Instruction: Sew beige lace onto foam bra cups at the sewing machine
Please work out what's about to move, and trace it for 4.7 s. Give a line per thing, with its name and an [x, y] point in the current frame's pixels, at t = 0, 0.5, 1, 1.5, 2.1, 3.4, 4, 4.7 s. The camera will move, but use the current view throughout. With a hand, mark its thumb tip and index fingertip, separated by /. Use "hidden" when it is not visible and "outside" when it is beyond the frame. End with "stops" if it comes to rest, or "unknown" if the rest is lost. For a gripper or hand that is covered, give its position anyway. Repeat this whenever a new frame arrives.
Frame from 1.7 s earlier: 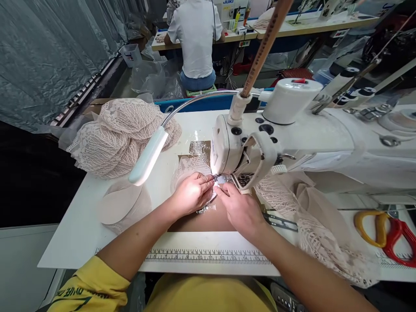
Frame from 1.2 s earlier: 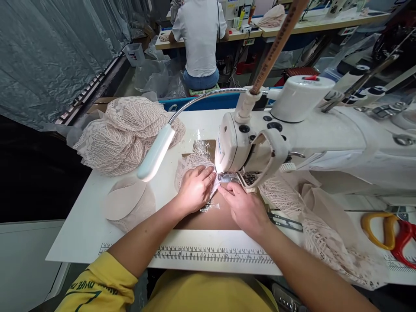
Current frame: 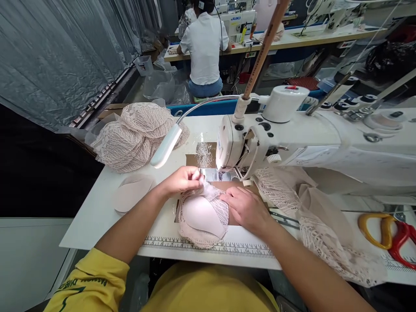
beige lace-covered foam bra cup: [203, 215] [209, 217] [208, 210] [201, 198] [196, 199] stops
left hand: [206, 184]/[191, 179] [215, 204]/[222, 199] [214, 200]/[221, 185] [204, 194]/[218, 186] [209, 197]/[208, 202] [212, 206]/[220, 204] [209, 205]/[220, 201] [213, 201]/[219, 194]
right hand: [232, 200]/[221, 200] [236, 197]/[225, 192] [232, 194]/[223, 189] [235, 193]/[223, 188] [233, 211]/[220, 206] [235, 216]/[222, 209] [241, 216]/[225, 206] [240, 214]/[224, 205]

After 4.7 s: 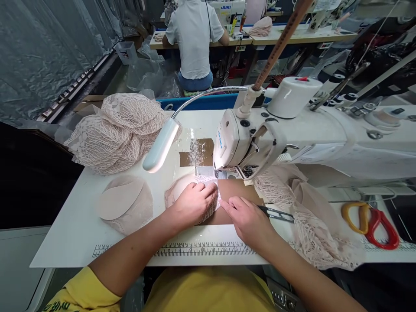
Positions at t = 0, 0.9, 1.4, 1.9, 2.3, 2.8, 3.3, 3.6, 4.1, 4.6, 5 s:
beige lace-covered foam bra cup: [192, 198] [192, 198] [194, 197] [193, 196] [191, 184] [192, 176] [190, 172] [190, 173] [198, 198] [198, 196] [199, 191]
left hand: [211, 201]/[215, 193] [207, 200]/[204, 202] [213, 198]/[218, 186] [207, 197]/[217, 185] [204, 185]/[215, 174] [208, 185]/[217, 181] [201, 179]/[215, 175] [202, 180]/[202, 178] [211, 189]/[213, 188] [212, 191]/[217, 181] [209, 190]/[214, 184]
right hand: [238, 212]/[221, 204] [236, 211]/[221, 202] [233, 209]/[220, 201] [233, 208]/[221, 202] [231, 194]/[220, 189] [231, 190]/[217, 180] [228, 187]/[217, 179] [228, 185]/[220, 180] [231, 186]/[222, 183] [229, 190]/[216, 182] [232, 190]/[221, 185]

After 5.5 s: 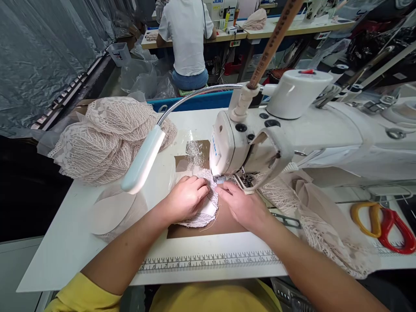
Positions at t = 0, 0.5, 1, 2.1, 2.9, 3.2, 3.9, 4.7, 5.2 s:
beige lace-covered foam bra cup: [196, 198] [196, 197] [196, 198] [196, 187] [194, 182] [193, 184] [192, 183] [191, 186] [190, 185]
left hand: [204, 195]/[208, 192] [202, 194]/[210, 189] [201, 194]/[210, 189] [209, 194]/[215, 186] [207, 191]/[214, 182] [212, 204]/[217, 193] [210, 200]/[215, 195] [211, 200]/[214, 193] [210, 202]/[214, 198]
right hand: [233, 195]/[217, 187] [232, 195]/[216, 188] [236, 194]/[222, 189] [227, 195]/[216, 188] [226, 194]/[215, 185] [227, 196]/[214, 187] [226, 196]/[213, 189] [228, 194]/[216, 186] [228, 201]/[216, 197]

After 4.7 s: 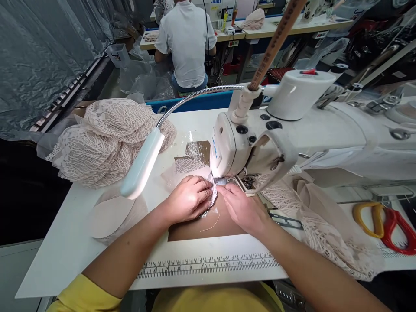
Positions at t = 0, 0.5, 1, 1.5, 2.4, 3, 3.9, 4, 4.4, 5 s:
beige lace-covered foam bra cup: [191, 187] [190, 187] [188, 181] [187, 175] [174, 166] stops
beige lace-covered foam bra cup: [118, 216] [118, 216] [118, 216] [118, 216] [118, 221] [200, 229] [208, 220] [207, 219] [201, 213] [198, 210]
left hand: [212, 202]/[215, 194] [211, 204]/[215, 200] [212, 196]/[217, 189] [205, 185]/[207, 178] [109, 208]/[98, 212] [201, 200]/[204, 198] [214, 202]/[216, 191] [213, 202]/[215, 188] [211, 197]/[214, 184] [214, 212]/[211, 202]
right hand: [229, 195]/[217, 187] [229, 203]/[216, 198] [230, 197]/[216, 190] [228, 196]/[214, 186] [228, 285]/[209, 290] [221, 217]/[217, 219] [222, 199]/[216, 191] [223, 198]/[217, 190] [223, 196]/[217, 190] [231, 197]/[218, 193]

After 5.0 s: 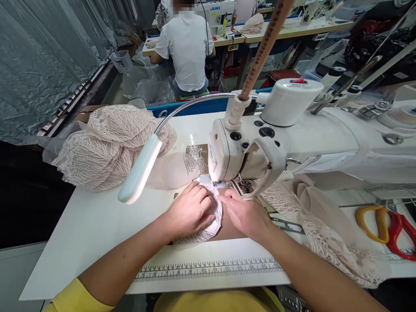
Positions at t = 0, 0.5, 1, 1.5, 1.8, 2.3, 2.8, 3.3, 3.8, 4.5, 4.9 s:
beige lace-covered foam bra cup: [198, 213] [194, 209] [192, 208] [193, 206] [195, 203] [194, 194] [193, 191] stops
left hand: [213, 216]/[210, 206] [209, 205]/[207, 199] [208, 207]/[218, 202] [206, 203]/[216, 192] [207, 201]/[217, 191] [207, 196]/[215, 186] [207, 204]/[212, 192] [203, 201]/[202, 203] [206, 209]/[214, 198] [202, 209]/[213, 202] [204, 210]/[214, 202]
right hand: [230, 200]/[217, 196] [228, 198]/[215, 194] [228, 200]/[215, 192] [227, 197]/[216, 192] [227, 197]/[216, 190] [226, 197]/[214, 193] [228, 196]/[216, 189] [229, 199]/[216, 192] [232, 202]/[215, 196] [230, 209]/[216, 207] [230, 212]/[216, 211]

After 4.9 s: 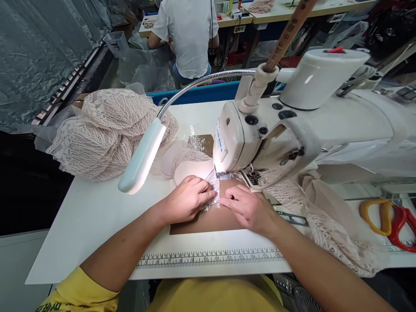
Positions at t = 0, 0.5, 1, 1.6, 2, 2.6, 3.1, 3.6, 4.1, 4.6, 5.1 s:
beige lace-covered foam bra cup: [196, 179] [196, 179] [196, 179] [195, 173] [193, 171] [192, 172] [193, 171] [193, 193] [194, 191] [191, 189] [192, 185]
left hand: [207, 201]/[217, 194] [209, 204]/[221, 202] [211, 193]/[219, 185] [211, 192]/[219, 184] [207, 186]/[217, 178] [208, 184]/[216, 175] [206, 183]/[213, 174] [215, 204]/[214, 193] [217, 206]/[220, 187] [204, 204]/[216, 196] [210, 184]/[200, 195]
right hand: [233, 204]/[219, 202] [233, 201]/[217, 199] [233, 204]/[223, 206] [233, 193]/[218, 187] [234, 190]/[217, 180] [233, 192]/[218, 184] [233, 191]/[217, 184] [231, 187]/[220, 181] [232, 192]/[219, 185] [232, 191]/[218, 182] [224, 187]/[219, 186]

